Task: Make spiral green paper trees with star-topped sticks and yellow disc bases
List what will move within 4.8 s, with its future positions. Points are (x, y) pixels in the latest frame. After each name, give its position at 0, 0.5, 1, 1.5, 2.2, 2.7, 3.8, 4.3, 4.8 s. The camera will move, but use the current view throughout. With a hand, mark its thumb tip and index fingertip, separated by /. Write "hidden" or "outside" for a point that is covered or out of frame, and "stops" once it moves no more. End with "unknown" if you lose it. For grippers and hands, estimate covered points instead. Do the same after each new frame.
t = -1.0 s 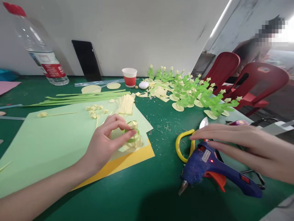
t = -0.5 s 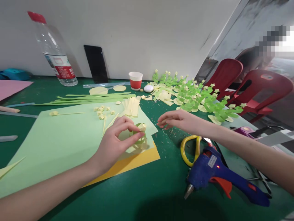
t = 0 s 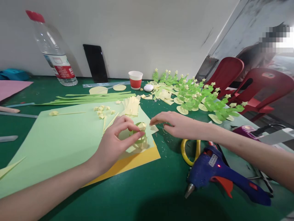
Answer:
right hand: (166, 127)/(150, 128) (176, 123)/(164, 125) (174, 120)/(163, 125) (181, 125)/(170, 131) (186, 123)/(178, 129) (191, 126)/(185, 131) (171, 122)/(165, 127) (166, 115)/(158, 122) unknown

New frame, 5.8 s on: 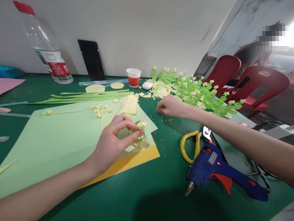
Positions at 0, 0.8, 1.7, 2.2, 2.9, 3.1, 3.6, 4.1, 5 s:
blue hot glue gun: (217, 166) (217, 166) (217, 166) (217, 166) (217, 166) (217, 166) (217, 166) (217, 166) (211, 124)
right hand: (154, 116)/(155, 114) (144, 114)/(145, 111) (165, 117)/(160, 121) (161, 108)/(156, 112) (158, 114)/(158, 118) (165, 118)/(174, 125) (165, 114)/(161, 114) (202, 126)/(188, 118) (202, 123)/(209, 136)

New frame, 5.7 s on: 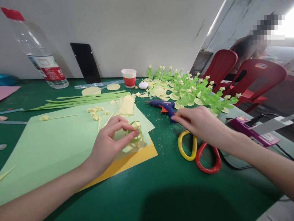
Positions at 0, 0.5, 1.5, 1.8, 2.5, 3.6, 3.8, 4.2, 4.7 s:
scissors with yellow and red handles: (199, 144) (201, 139) (194, 134) (193, 134) (193, 138) (197, 136) stops
right hand: (173, 118)/(178, 124) (191, 158)/(188, 160) (184, 146)/(181, 148) (181, 147)/(181, 148) (190, 157)/(182, 151) (167, 108)/(154, 92) (156, 121)/(155, 122) (146, 137)/(150, 142) (143, 137)/(150, 143)

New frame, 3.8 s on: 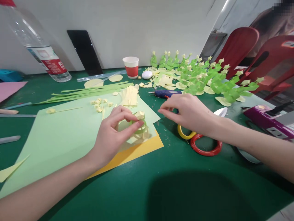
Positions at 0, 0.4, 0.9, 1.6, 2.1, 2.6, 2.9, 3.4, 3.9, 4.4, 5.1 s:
left hand: (141, 123)/(137, 128) (141, 123)/(138, 128) (142, 124)/(138, 129) (141, 123)/(138, 129) (142, 123)/(137, 129) (142, 123)/(138, 128) (143, 123)/(140, 126) (146, 129)/(139, 106) (146, 128)/(141, 101) (143, 122)/(144, 112) (143, 124)/(141, 130)
right hand: (161, 111)/(160, 112) (151, 128)/(155, 133) (147, 128)/(155, 134) (148, 127)/(153, 132) (154, 119)/(163, 125) (142, 123)/(138, 120) (142, 121)/(140, 121) (144, 120)/(141, 121) (144, 120)/(137, 114) (145, 119)/(137, 115) (148, 118)/(142, 115)

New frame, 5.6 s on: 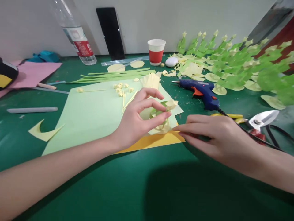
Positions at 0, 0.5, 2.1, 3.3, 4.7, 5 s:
right hand: (184, 131)/(174, 136) (173, 137)/(169, 139) (199, 99)/(194, 106) (172, 131)/(171, 134) (202, 109)/(197, 94) (173, 127)/(173, 132)

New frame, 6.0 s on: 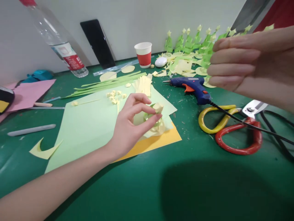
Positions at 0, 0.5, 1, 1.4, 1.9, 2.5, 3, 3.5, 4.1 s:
right hand: (225, 44)/(252, 52) (168, 129)/(165, 132) (172, 113)/(172, 120) (177, 110)/(182, 114) (168, 130)/(164, 133) (190, 82)/(198, 95) (168, 130)/(163, 131) (170, 124)/(170, 130) (210, 65)/(241, 59)

